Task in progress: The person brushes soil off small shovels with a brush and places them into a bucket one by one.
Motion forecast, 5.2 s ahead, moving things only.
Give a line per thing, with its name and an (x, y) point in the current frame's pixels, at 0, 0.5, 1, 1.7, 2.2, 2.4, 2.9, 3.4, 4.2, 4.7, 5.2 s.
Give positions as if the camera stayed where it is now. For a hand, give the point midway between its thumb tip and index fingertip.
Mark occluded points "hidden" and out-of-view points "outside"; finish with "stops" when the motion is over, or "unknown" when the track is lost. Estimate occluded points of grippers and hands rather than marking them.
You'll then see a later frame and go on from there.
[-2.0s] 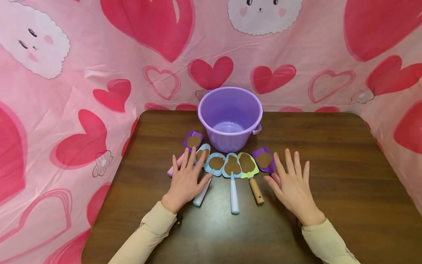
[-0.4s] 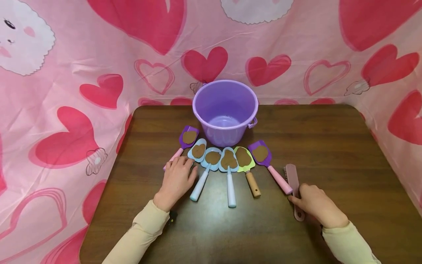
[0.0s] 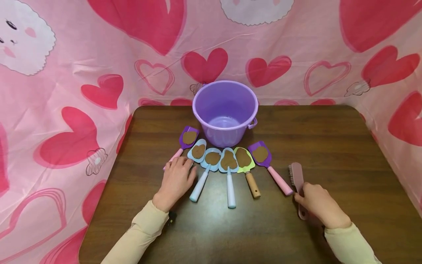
pink scrub brush: (299, 188) (307, 170) (306, 161) (300, 159) (305, 159) (308, 160) (312, 162) (309, 163) (308, 165) (302, 163) (283, 165)
purple shovel with pink handle: (269, 167) (269, 167) (269, 167) (269, 167) (269, 167) (269, 167) (270, 166) (269, 167) (258, 154) (255, 159) (253, 161)
brown clump of soil: (260, 154) (260, 154) (260, 154) (260, 154) (260, 154) (260, 154) (260, 154) (262, 154) (266, 145) (266, 152) (262, 157)
left hand: (194, 167) (193, 166) (192, 165) (208, 171) (262, 184) (276, 178) (287, 176) (287, 174) (259, 167) (247, 170) (244, 164)
right hand: (303, 199) (311, 180) (310, 172) (308, 165) (312, 166) (315, 166) (318, 169) (317, 171) (315, 173) (307, 172) (289, 171)

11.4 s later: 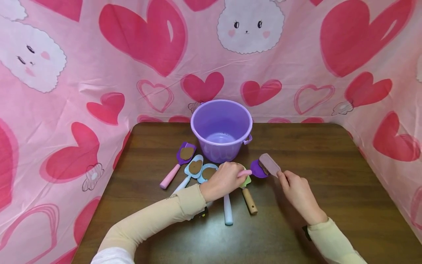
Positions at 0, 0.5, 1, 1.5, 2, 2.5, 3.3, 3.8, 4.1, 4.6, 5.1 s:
pink scrub brush: (276, 172) (275, 173) (271, 175) (280, 171) (275, 173) (270, 176) (281, 173) (276, 174) (285, 171) (283, 171) (272, 175)
brown clump of soil: (262, 167) (266, 164) (268, 162) (288, 155) (309, 149) stops

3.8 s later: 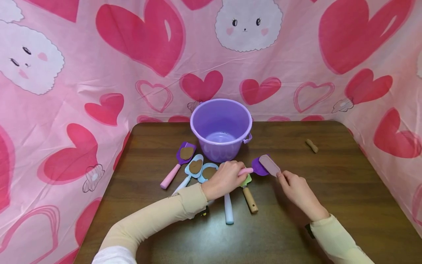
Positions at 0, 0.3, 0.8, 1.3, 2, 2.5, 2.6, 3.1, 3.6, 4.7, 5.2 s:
pink scrub brush: (276, 172) (285, 169) (283, 169) (272, 173) (274, 172) (288, 166) (289, 166) (289, 167) (285, 169) (277, 170) (279, 169)
right hand: (282, 180) (290, 176) (288, 177) (277, 181) (279, 181) (292, 175) (293, 174) (295, 176) (292, 178) (285, 178) (285, 177)

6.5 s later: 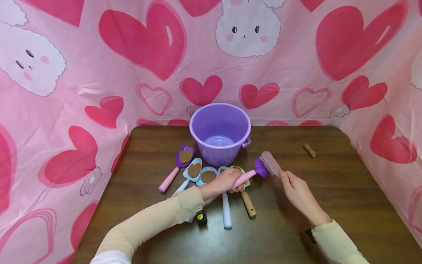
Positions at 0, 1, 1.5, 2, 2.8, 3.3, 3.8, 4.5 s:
pink scrub brush: (278, 172) (282, 171) (283, 170) (285, 168) (295, 164) (293, 168) (295, 169) (291, 171)
purple shovel with pink handle: (254, 172) (253, 169) (255, 173) (256, 174) (254, 172) (240, 152) (222, 124) (219, 132)
left hand: (244, 181) (245, 181) (245, 181) (246, 183) (240, 177) (223, 158) (205, 128) (213, 130)
right hand: (284, 179) (286, 180) (287, 179) (289, 176) (299, 170) (296, 173) (298, 174) (295, 177)

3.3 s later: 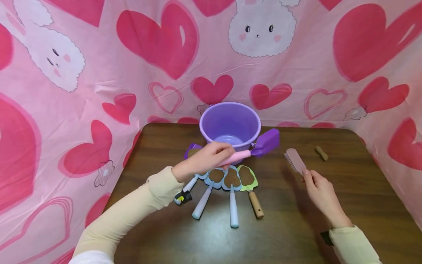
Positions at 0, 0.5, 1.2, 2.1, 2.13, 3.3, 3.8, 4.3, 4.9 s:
pink scrub brush: (303, 171) (305, 172) (301, 174) (303, 179) (303, 179) (301, 179) (297, 179) stops
purple shovel with pink handle: (250, 153) (233, 124) (229, 132) (221, 144) (221, 144) (227, 145) stops
left hand: (232, 158) (215, 128) (223, 130) (221, 141) (221, 141) (228, 148) (228, 173) (239, 189) (260, 202)
right hand: (307, 176) (308, 178) (305, 180) (309, 186) (308, 186) (306, 186) (302, 187) stops

